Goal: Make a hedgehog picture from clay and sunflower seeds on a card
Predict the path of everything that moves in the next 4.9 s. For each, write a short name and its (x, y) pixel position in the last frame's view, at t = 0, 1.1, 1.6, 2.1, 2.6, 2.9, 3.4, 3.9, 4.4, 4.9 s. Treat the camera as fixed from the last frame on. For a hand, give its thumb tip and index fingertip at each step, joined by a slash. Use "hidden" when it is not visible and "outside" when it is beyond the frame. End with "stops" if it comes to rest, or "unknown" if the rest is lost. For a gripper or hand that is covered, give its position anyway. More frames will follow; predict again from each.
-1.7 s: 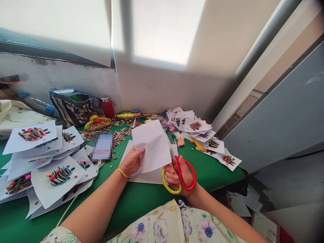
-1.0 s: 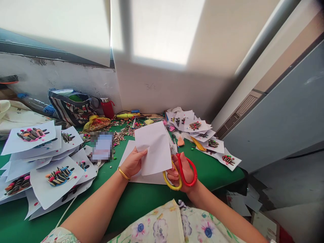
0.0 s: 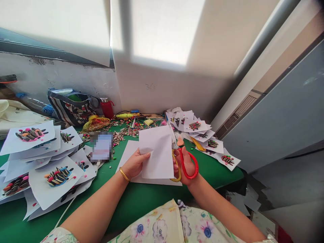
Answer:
red and yellow scissors: (180, 155) (206, 166) stops
white paper card: (156, 152) (157, 152) (151, 166) (153, 164) (154, 167) (153, 165) (151, 161) (151, 158) (149, 146) (147, 146)
white paper half-sheet: (156, 152) (157, 152) (151, 166) (152, 163) (154, 166) (154, 167) (156, 162) stops
left hand: (151, 154)/(152, 144) (150, 154)/(152, 147) (139, 145)/(138, 140) (134, 146)/(137, 142) (136, 147)/(135, 146) (136, 143)/(138, 143) (142, 151)/(140, 142) (141, 152)/(140, 143) (136, 142)/(135, 136) (136, 141)/(144, 140)
right hand: (182, 147)/(175, 155) (174, 155)/(172, 147) (158, 158)/(159, 158) (157, 155)/(158, 153) (159, 157)/(160, 155) (157, 156)/(157, 153) (156, 149)/(153, 150) (155, 147)/(151, 146) (157, 138)/(155, 141) (155, 146)/(152, 141)

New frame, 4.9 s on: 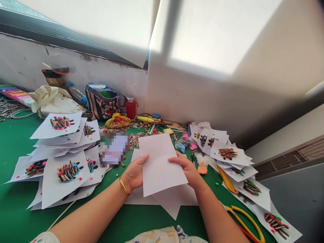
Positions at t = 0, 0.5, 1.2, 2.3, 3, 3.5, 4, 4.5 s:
white paper card: (161, 164) (162, 159) (162, 163) (162, 163) (162, 163) (162, 163) (162, 163) (163, 171)
left hand: (150, 155)/(159, 154) (153, 161)/(156, 152) (154, 161)/(156, 155) (153, 160)/(155, 155) (153, 160)/(155, 155) (153, 160)/(155, 155) (154, 160)/(155, 157) (158, 166)/(158, 164)
right hand: (172, 169)/(169, 160) (171, 160)/(171, 157) (174, 159)/(171, 155) (174, 159)/(170, 158) (174, 158)/(171, 159) (174, 158)/(171, 160) (174, 159)/(170, 158) (173, 163)/(171, 158)

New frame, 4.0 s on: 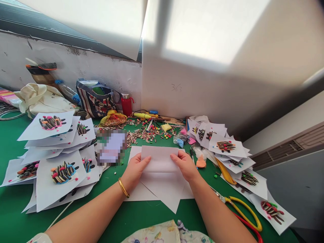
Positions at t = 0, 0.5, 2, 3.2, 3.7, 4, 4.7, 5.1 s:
white paper card: (160, 159) (162, 167) (160, 162) (161, 158) (161, 155) (158, 156) (160, 179) (163, 168)
left hand: (151, 156)/(153, 153) (156, 162)/(156, 161) (155, 160)/(155, 155) (153, 158)/(152, 160) (151, 156)/(151, 159) (147, 153)/(149, 152) (156, 168)/(159, 170) (150, 161)/(153, 162)
right hand: (172, 155)/(168, 154) (171, 158)/(169, 153) (169, 155)/(168, 156) (170, 156)/(168, 156) (170, 156)/(169, 157) (166, 160)/(165, 160) (163, 164)/(160, 167) (172, 158)/(169, 159)

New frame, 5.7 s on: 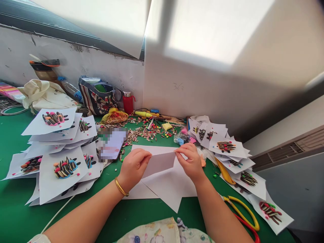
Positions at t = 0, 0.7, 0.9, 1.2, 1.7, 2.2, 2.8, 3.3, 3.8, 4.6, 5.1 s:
red and yellow scissors: (232, 207) (232, 207) (232, 207) (232, 207) (224, 201) (233, 211) (183, 228) (186, 223) (188, 220) (188, 219) (189, 217)
white paper card: (160, 163) (161, 163) (172, 147) (163, 155) (155, 151) (152, 150) (150, 148) (156, 152) (156, 152) (160, 157) (161, 158)
left hand: (149, 157)/(152, 157) (144, 150)/(144, 152) (147, 153)/(149, 147) (162, 162)/(163, 157) (153, 156)/(153, 153) (150, 154)/(150, 150) (148, 153)/(149, 150) (156, 159)/(157, 157) (156, 160)/(156, 158) (160, 167)/(164, 161) (161, 167)/(163, 161)
right hand: (178, 152)/(175, 153) (172, 162)/(170, 164) (181, 155)/(177, 160) (173, 168)/(166, 170) (245, 220)/(228, 196) (227, 218)/(224, 195) (193, 222)/(170, 215) (196, 211)/(172, 208) (197, 206)/(175, 209) (201, 204)/(176, 205) (199, 202)/(178, 206)

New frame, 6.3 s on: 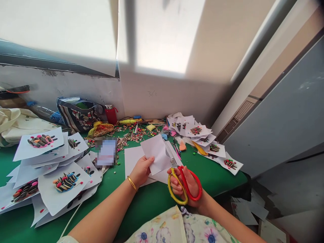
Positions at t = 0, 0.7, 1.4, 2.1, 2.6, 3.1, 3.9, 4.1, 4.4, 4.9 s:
red and yellow scissors: (178, 174) (179, 175) (179, 173) (185, 165) (206, 168) stops
white paper card: (156, 154) (157, 154) (160, 157) (159, 158) (152, 152) (151, 150) (156, 163) (154, 161) (155, 161) (156, 158)
left hand: (156, 158)/(158, 155) (156, 157)/(157, 156) (158, 159)/(160, 159) (158, 159)/(158, 159) (152, 155)/(152, 153) (151, 152)/(152, 153) (145, 161)/(149, 156) (140, 151)/(142, 149) (152, 168)/(150, 150) (151, 166)/(149, 153)
right hand: (184, 165)/(171, 172) (184, 166)/(171, 172) (183, 163)/(177, 173) (188, 158)/(177, 163) (211, 173)/(204, 162) (157, 150)/(156, 149) (157, 156)/(159, 159) (157, 157)/(154, 153) (157, 158)/(153, 149) (171, 145)/(168, 143)

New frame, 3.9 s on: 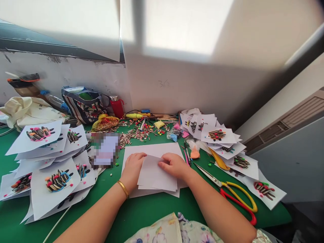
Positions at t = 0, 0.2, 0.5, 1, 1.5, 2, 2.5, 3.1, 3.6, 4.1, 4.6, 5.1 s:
white paper card: (157, 173) (155, 170) (156, 169) (158, 165) stops
black pen: (186, 153) (186, 153) (186, 153) (185, 152) (183, 151) (181, 150) (177, 151) (172, 154) (164, 165) (161, 168) (162, 167) (163, 165)
left hand: (146, 166)/(151, 160) (140, 154)/(144, 151) (153, 176)/(153, 154) (152, 172)/(152, 156) (152, 171)/(150, 156) (154, 174)/(150, 156) (148, 175)/(149, 156) (148, 174)/(149, 157) (145, 169)/(149, 158) stops
right hand: (160, 164)/(162, 166) (160, 163)/(158, 158) (160, 165)/(157, 153) (179, 150)/(176, 146) (186, 149)/(183, 140) (176, 143)/(176, 144) (171, 146)/(167, 145) (163, 153)/(162, 153) (154, 167)/(153, 167) (153, 170)/(151, 171) (154, 169)/(152, 170) (155, 166)/(153, 167)

